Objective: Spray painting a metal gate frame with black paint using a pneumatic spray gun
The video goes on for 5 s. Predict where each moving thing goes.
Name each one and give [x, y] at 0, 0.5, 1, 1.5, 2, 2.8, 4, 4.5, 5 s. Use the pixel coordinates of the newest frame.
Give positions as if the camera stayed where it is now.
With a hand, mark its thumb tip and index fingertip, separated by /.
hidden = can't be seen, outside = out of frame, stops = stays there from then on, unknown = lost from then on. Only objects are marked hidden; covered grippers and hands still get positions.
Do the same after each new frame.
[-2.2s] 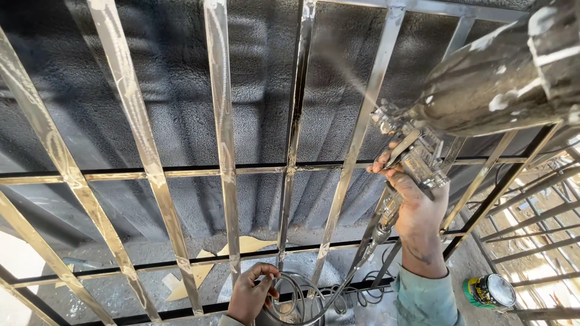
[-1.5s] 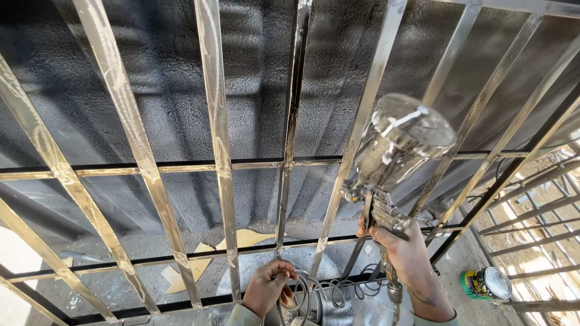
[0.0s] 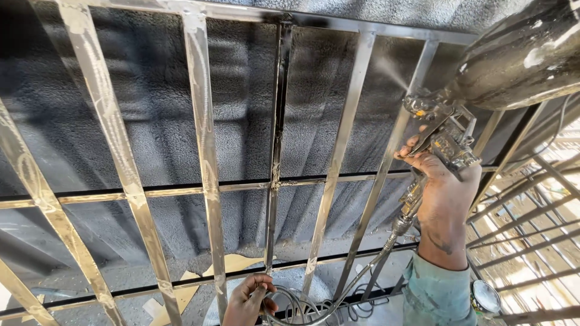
metal spray gun with paint cup: [467, 91] [432, 138] [387, 241] [380, 262] [369, 273] [396, 261] [356, 293] [388, 295] [371, 298]
coiled black air hose: [292, 303] outside outside outside outside outside outside outside outside
left hand: [263, 281]/[272, 282] [254, 301]/[262, 300] outside outside outside outside outside outside outside
right hand: [411, 150]/[414, 144] [390, 182]/[392, 174] [361, 278]/[361, 271] [357, 304]/[351, 300] [346, 314]/[346, 309] [376, 302]/[374, 296] outside outside/[370, 322] outside

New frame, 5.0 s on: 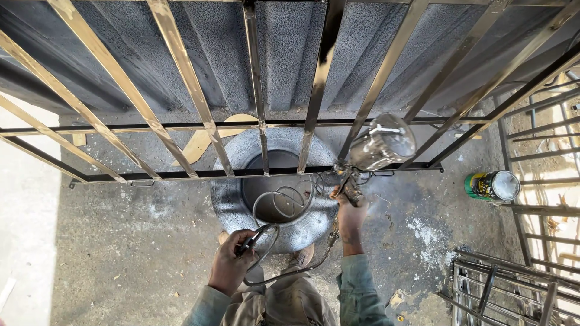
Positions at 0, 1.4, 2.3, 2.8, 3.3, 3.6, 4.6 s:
metal spray gun with paint cup: [361, 161] [305, 161] [301, 157] [299, 131] [296, 148] [291, 173] [297, 184]
coiled black air hose: [270, 228] [238, 229] [228, 219] [231, 218] [228, 219] [237, 230] [252, 241]
left hand: [251, 252]/[256, 236] [217, 251]/[222, 236] [208, 242]/[210, 230] [211, 238]/[214, 228] [211, 240]/[213, 231] [227, 246]/[228, 238] [241, 255]/[242, 248]
right hand: [336, 192]/[339, 186] [283, 196]/[285, 189] [282, 191]/[282, 184] [280, 168]/[279, 157] [278, 176]/[281, 166] [276, 201]/[283, 193] [283, 209]/[287, 202]

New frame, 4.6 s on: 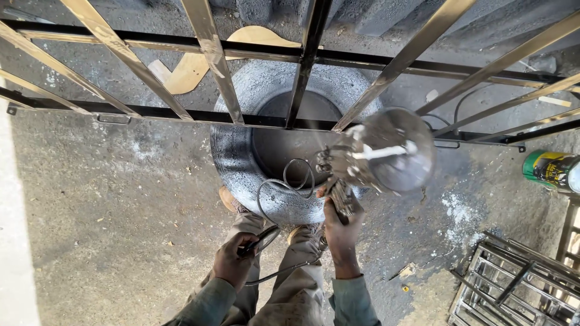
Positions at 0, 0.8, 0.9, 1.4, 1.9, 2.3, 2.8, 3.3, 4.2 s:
metal spray gun with paint cup: [352, 168] [324, 171] [327, 171] [368, 181] [341, 179] [369, 186] [398, 193] [430, 205] [388, 193]
coiled black air hose: [270, 232] [275, 227] [279, 229] [298, 233] [283, 232] [283, 228] [286, 217] [287, 202] [295, 222]
left hand: [255, 252]/[257, 241] [258, 247]/[264, 238] [265, 246]/[268, 238] [283, 248]/[291, 240] [272, 245]/[276, 238] [268, 243]/[273, 235] [271, 230]/[275, 224] [271, 214]/[274, 208] [282, 237]/[286, 223]
right hand: [324, 202]/[332, 193] [305, 202]/[310, 193] [309, 200]/[311, 194] [339, 201]/[341, 200] [322, 205]/[322, 201] [334, 204]/[345, 206] [351, 209]/[360, 200] [374, 213]/[383, 204] [354, 215]/[358, 211]

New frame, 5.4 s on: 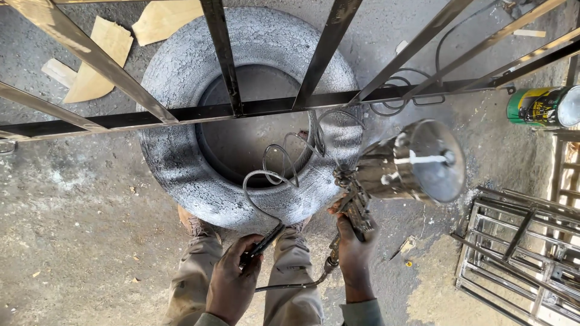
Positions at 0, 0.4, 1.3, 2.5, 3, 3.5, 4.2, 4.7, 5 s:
metal spray gun with paint cup: [372, 177] [390, 174] [477, 188] [427, 158] [411, 160] [413, 164] [450, 163] [496, 156] [456, 157]
coiled black air hose: [273, 234] [280, 234] [291, 230] [295, 230] [288, 230] [279, 231] [287, 232] [299, 226] [296, 227]
left hand: [259, 258]/[263, 239] [265, 259]/[271, 240] [279, 255]/[283, 237] [284, 255]/[288, 238] [278, 254]/[281, 238] [267, 256]/[270, 238] [277, 260]/[279, 244] [290, 256]/[290, 240] [287, 257]/[288, 240]
right hand: [339, 218]/[345, 215] [350, 206]/[356, 203] [408, 212]/[444, 209] [388, 186]/[389, 180] [371, 192]/[379, 190] [371, 194]/[375, 187] [401, 187]/[408, 180] [428, 184]/[445, 176] [407, 182]/[414, 175]

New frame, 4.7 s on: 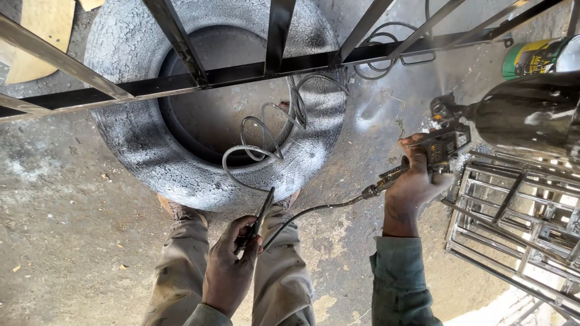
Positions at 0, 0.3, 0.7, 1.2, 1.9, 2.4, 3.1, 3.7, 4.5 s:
metal spray gun with paint cup: [480, 116] [438, 120] [394, 122] [341, 128] [301, 145] [321, 166] [206, 137] [207, 123] [257, 152]
coiled black air hose: [266, 206] [263, 208] [250, 211] [230, 219] [191, 230] [172, 235] [186, 233] [179, 236] [124, 235]
left hand: [257, 240]/[257, 223] [254, 241]/[255, 223] [239, 242]/[239, 223] [215, 247]/[213, 230] [173, 263]/[169, 244] [154, 274]/[155, 251] [169, 270]/[169, 246] [157, 274]/[164, 250] [85, 268]/[87, 252]
right hand: [406, 152]/[424, 142] [385, 151]/[392, 143] [356, 160]/[359, 149] [306, 177]/[309, 169] [271, 185]/[277, 175] [274, 188]/[273, 174] [226, 176]/[240, 149] [219, 175]/[233, 152] [216, 192]/[216, 186]

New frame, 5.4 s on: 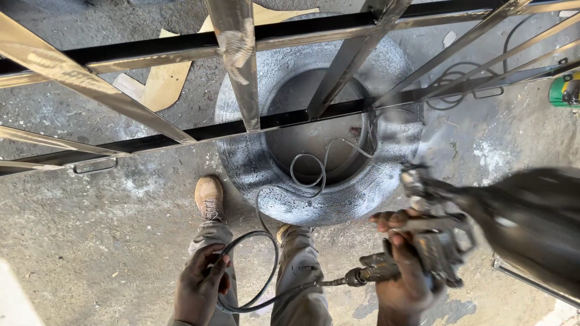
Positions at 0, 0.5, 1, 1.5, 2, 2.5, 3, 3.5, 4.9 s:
metal spray gun with paint cup: [467, 213] [399, 189] [328, 183] [350, 190] [324, 196] [396, 229] [328, 197] [311, 189] [297, 193]
coiled black air hose: [261, 235] [249, 234] [238, 241] [231, 243] [232, 251] [236, 245] [238, 246] [236, 254] [229, 260]
left hand: [225, 258]/[225, 248] [210, 260]/[209, 249] [202, 267]/[200, 254] [201, 270]/[197, 256] [201, 275]/[198, 264] [204, 268]/[202, 258] [211, 270]/[205, 258] [214, 276]/[209, 261] [212, 282]/[206, 264]
right hand: [398, 243]/[412, 216] [349, 224]/[353, 209] [299, 221]/[298, 216] [307, 222]/[311, 216] [294, 237]/[292, 228] [333, 267]/[332, 248] [296, 238]/[300, 222] [286, 235]/[286, 225] [273, 234]/[272, 231]

